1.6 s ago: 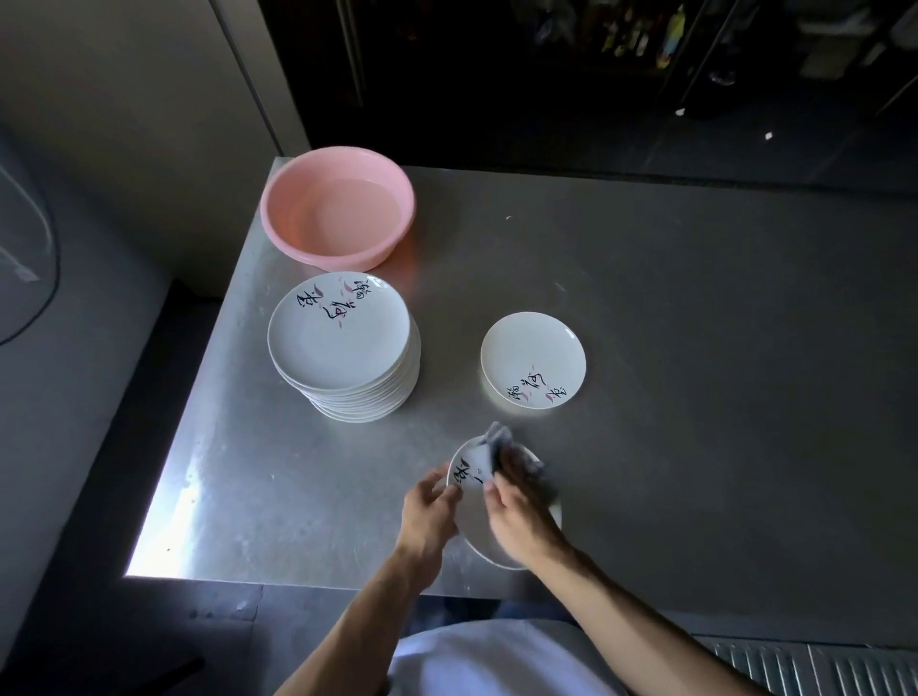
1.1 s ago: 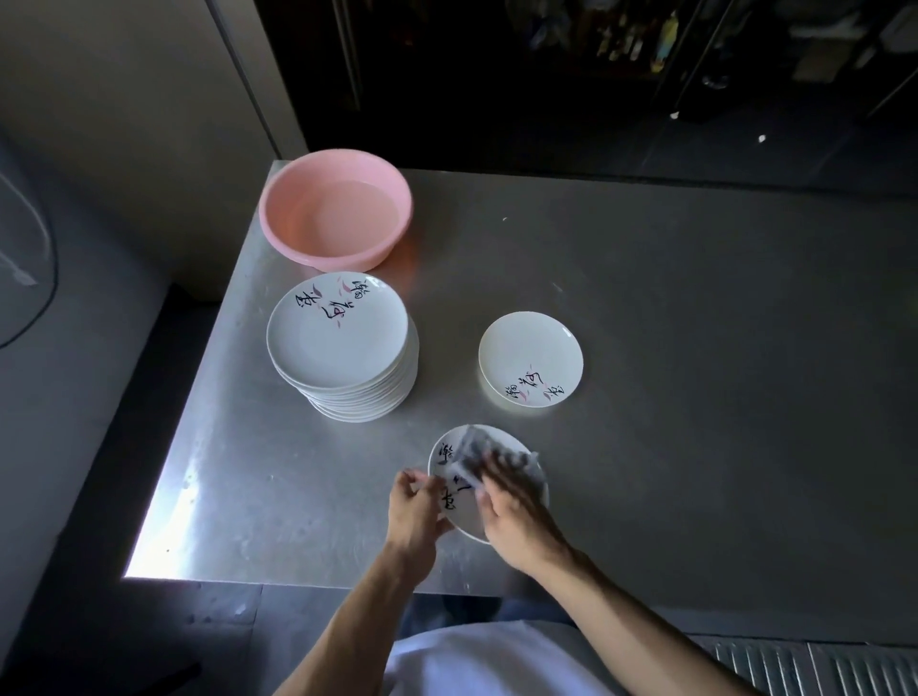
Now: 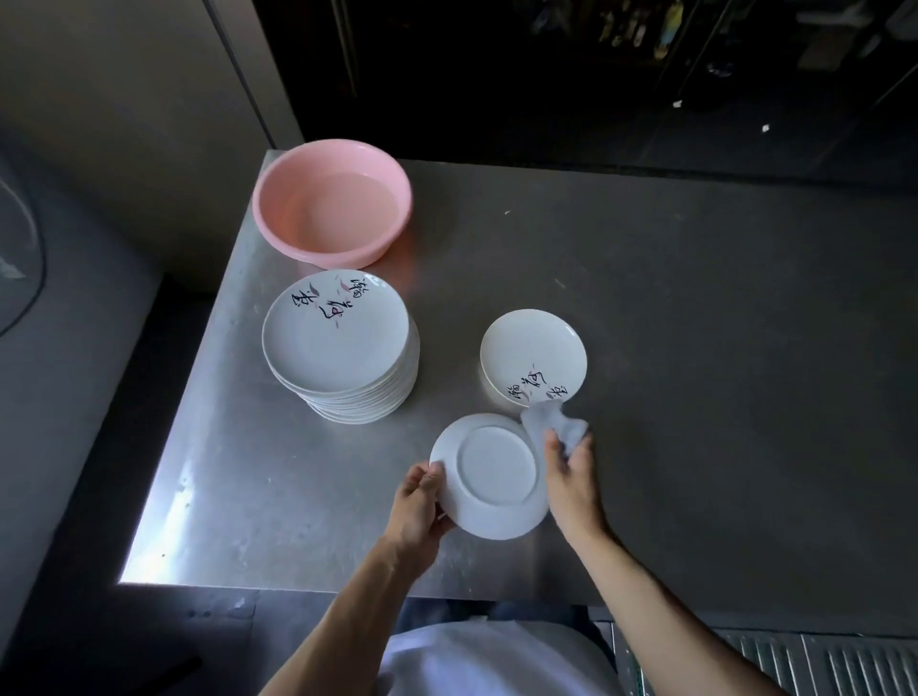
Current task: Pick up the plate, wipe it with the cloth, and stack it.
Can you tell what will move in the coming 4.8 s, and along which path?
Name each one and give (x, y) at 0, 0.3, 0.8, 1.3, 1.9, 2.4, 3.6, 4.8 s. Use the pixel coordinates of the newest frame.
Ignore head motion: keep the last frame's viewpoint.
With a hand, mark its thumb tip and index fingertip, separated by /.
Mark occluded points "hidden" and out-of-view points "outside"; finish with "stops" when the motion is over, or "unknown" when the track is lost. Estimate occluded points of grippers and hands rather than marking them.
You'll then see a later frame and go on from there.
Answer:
grey cloth: (554, 428) (480, 465) (478, 459) (524, 405) (464, 437) (516, 418) (511, 424) (509, 409)
left hand: (442, 465)/(448, 474) (450, 478)/(462, 466) (443, 457)/(455, 454) (472, 463)/(477, 455) (469, 466)/(480, 459) (473, 471)/(485, 465) (468, 470)/(476, 458) (460, 466)/(466, 440)
right hand: (551, 435)/(556, 439) (469, 504)/(461, 467) (489, 497)/(477, 456) (517, 427)/(517, 405) (473, 460)/(468, 431) (515, 442)/(515, 425) (508, 448)/(513, 432) (508, 435)/(507, 422)

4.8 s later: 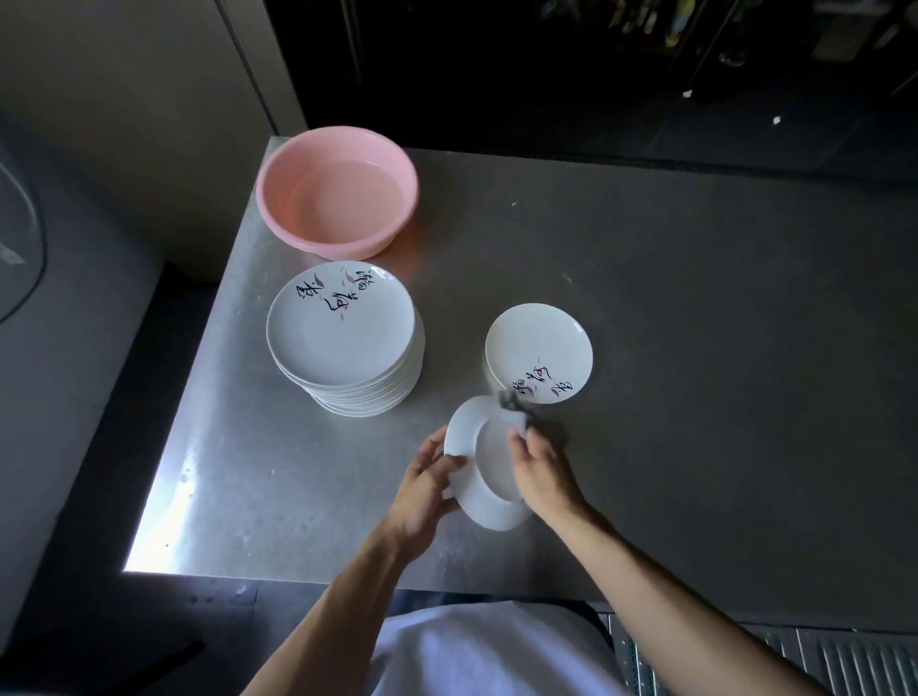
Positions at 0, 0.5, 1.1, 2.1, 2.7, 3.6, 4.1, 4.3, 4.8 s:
grey cloth: (514, 405) (494, 443) (548, 422) (576, 444) (577, 435) (565, 428) (455, 347) (436, 341) (442, 353)
white plate with calligraphy: (492, 464) (474, 466) (487, 461) (521, 368) (541, 342) (547, 347) (539, 354) stops
left hand: (464, 462)/(470, 436) (441, 455)/(456, 448) (426, 435)/(444, 432) (463, 373)/(476, 360) (484, 344)/(498, 342) (487, 365)/(486, 365) (292, 329)/(289, 311) (275, 348)/(283, 344) (277, 305)/(281, 313)
right hand: (513, 431)/(511, 418) (487, 482)/(483, 448) (519, 418)/(519, 422) (586, 437)/(582, 419) (592, 419)/(577, 414) (588, 399)/(577, 404) (460, 326)/(451, 337) (439, 319)/(437, 325) (448, 320)/(441, 326)

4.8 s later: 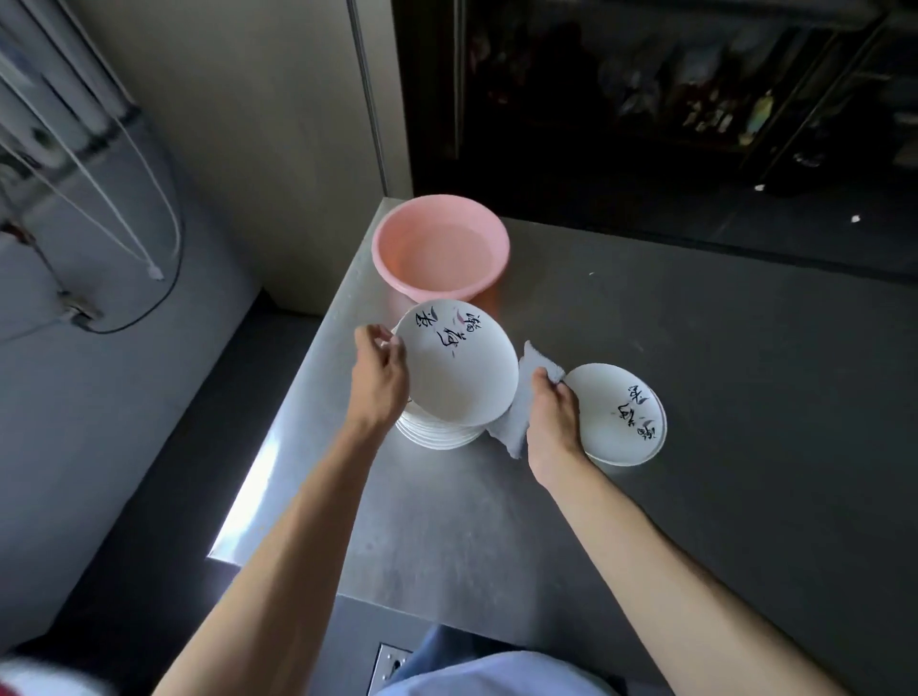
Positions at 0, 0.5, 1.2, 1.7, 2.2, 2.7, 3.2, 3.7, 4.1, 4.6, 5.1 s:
grey cloth: (525, 397) (646, 403) (578, 514) (561, 525) (576, 493) (599, 500) (558, 504) (535, 501) (542, 505) (584, 499) (561, 487)
white plate with calligraphy: (453, 363) (572, 437) (548, 520) (547, 522) (565, 532) (569, 533) (576, 545) (566, 543) (565, 549) (556, 538) (549, 528)
left hand: (392, 337)/(392, 344) (517, 407)/(536, 390) (500, 499)/(517, 486) (498, 500)/(513, 483) (519, 511)/(528, 489) (526, 539)/(534, 526) (546, 546)/(554, 530) (526, 526)/(519, 527) (525, 535)/(543, 535) (512, 540)/(510, 517) (512, 526)/(510, 523)
right hand: (535, 368)/(526, 373) (630, 416)/(618, 447) (549, 528)/(550, 503) (552, 545)/(541, 519) (549, 510)/(554, 480) (565, 503)/(584, 484) (544, 524)/(544, 491) (533, 524)/(534, 489) (540, 525)/(533, 496) (558, 515)/(560, 489) (542, 501)/(537, 489)

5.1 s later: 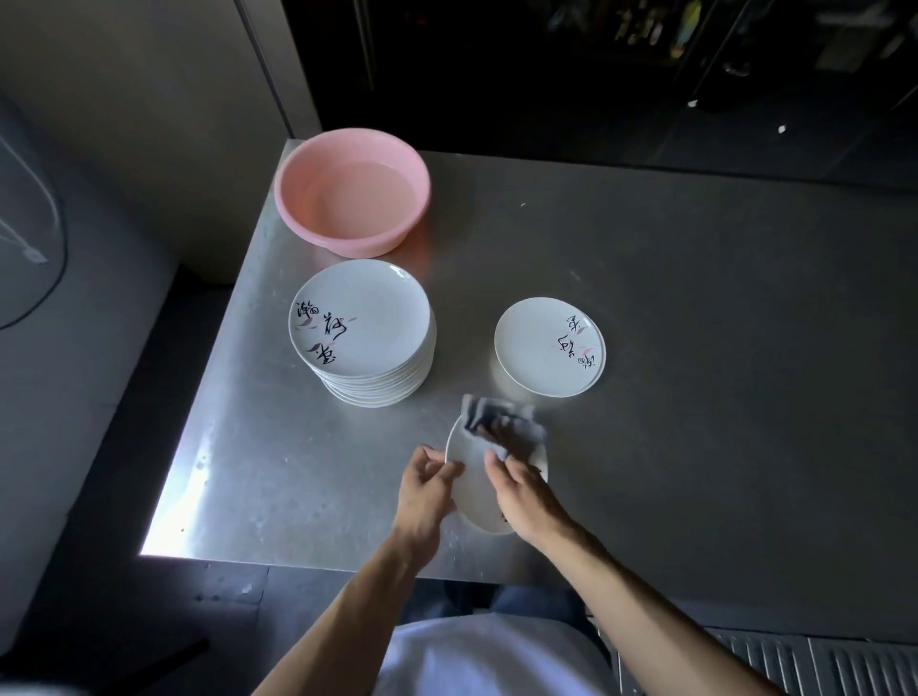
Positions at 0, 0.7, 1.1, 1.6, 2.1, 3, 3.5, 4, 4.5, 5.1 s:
grey cloth: (503, 428) (508, 427) (514, 448) (513, 404) (572, 397) (484, 452) (486, 426) (538, 422) (504, 424) (470, 448)
white plate with calligraphy: (496, 469) (490, 459) (486, 470) (515, 425) (498, 449) (499, 464) (500, 484) (503, 464) (494, 483) (505, 489)
left hand: (459, 473)/(456, 471) (454, 469)/(458, 460) (444, 465)/(443, 450) (467, 421)/(488, 412) (440, 447)/(444, 460) (450, 446)/(469, 451) (470, 461)/(486, 454) (465, 464)/(474, 456) (463, 473)/(473, 467) (467, 474)/(484, 468)
right hand: (483, 444)/(482, 433) (493, 447)/(505, 426) (496, 474)/(496, 448) (508, 421)/(511, 397) (575, 395)/(563, 386) (470, 489)/(463, 442) (491, 446)/(474, 419) (535, 429)/(531, 414) (502, 443)/(489, 408) (481, 464)/(461, 439)

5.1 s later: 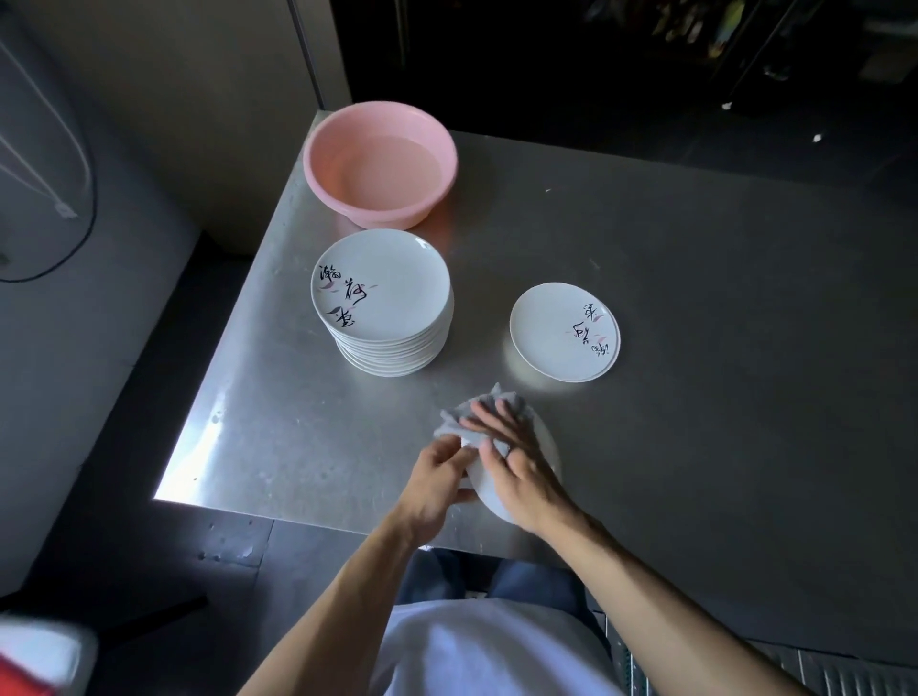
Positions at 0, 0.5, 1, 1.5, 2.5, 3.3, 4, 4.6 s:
grey cloth: (480, 420) (525, 407) (537, 404) (533, 403) (483, 411) (536, 412) (499, 394) (585, 375)
white plate with calligraphy: (512, 464) (512, 459) (516, 459) (505, 434) (506, 436) (490, 418) (498, 408) (512, 422)
left hand: (476, 446)/(492, 442) (487, 450)/(496, 443) (485, 454)/(494, 444) (480, 448)/(486, 429) (484, 432)/(499, 430) (471, 425)/(479, 414) (460, 376)/(503, 386) (453, 412)/(477, 413)
right hand: (490, 436)/(472, 412) (532, 416)/(522, 388) (535, 413)/(527, 389) (525, 416)/(525, 406) (487, 426)/(478, 397) (525, 425)/(528, 402) (496, 423)/(516, 374) (587, 371)/(566, 375)

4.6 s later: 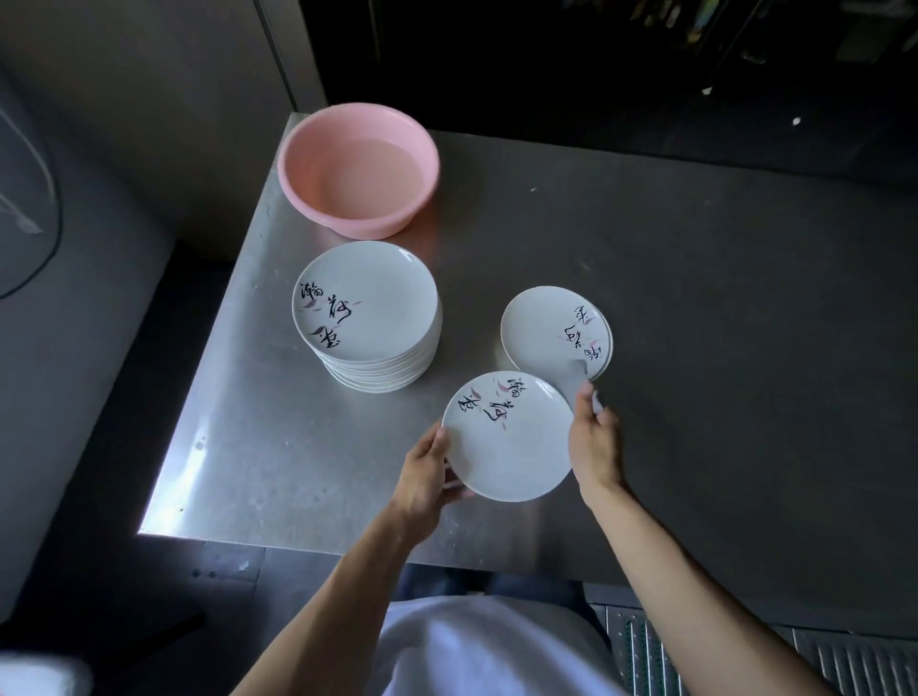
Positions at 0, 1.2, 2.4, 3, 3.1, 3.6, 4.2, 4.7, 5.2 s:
grey cloth: (579, 385) (604, 426) (487, 330) (449, 322) (453, 328) (595, 325) (524, 472) (510, 459) (488, 416)
white plate with calligraphy: (508, 436) (561, 325) (558, 334) stops
white plate with calligraphy: (364, 301) (364, 301) (364, 301) (374, 307) (381, 307) (530, 382) (516, 457) (511, 451) (522, 455)
left hand: (446, 427)/(471, 427) (512, 326)/(521, 314) (383, 273)/(385, 248) (298, 294)/(309, 305) (308, 273)/(309, 285) (463, 355)/(487, 329) (466, 438)/(485, 417) (461, 439)/(481, 420) (479, 439)/(499, 421)
right hand: (582, 381)/(560, 385) (612, 412)/(604, 429) (500, 293)/(485, 300) (456, 290)/(443, 288) (469, 292)/(452, 296) (596, 338)/(599, 309) (504, 498)/(497, 463) (486, 485)/(468, 460) (486, 429)/(479, 401)

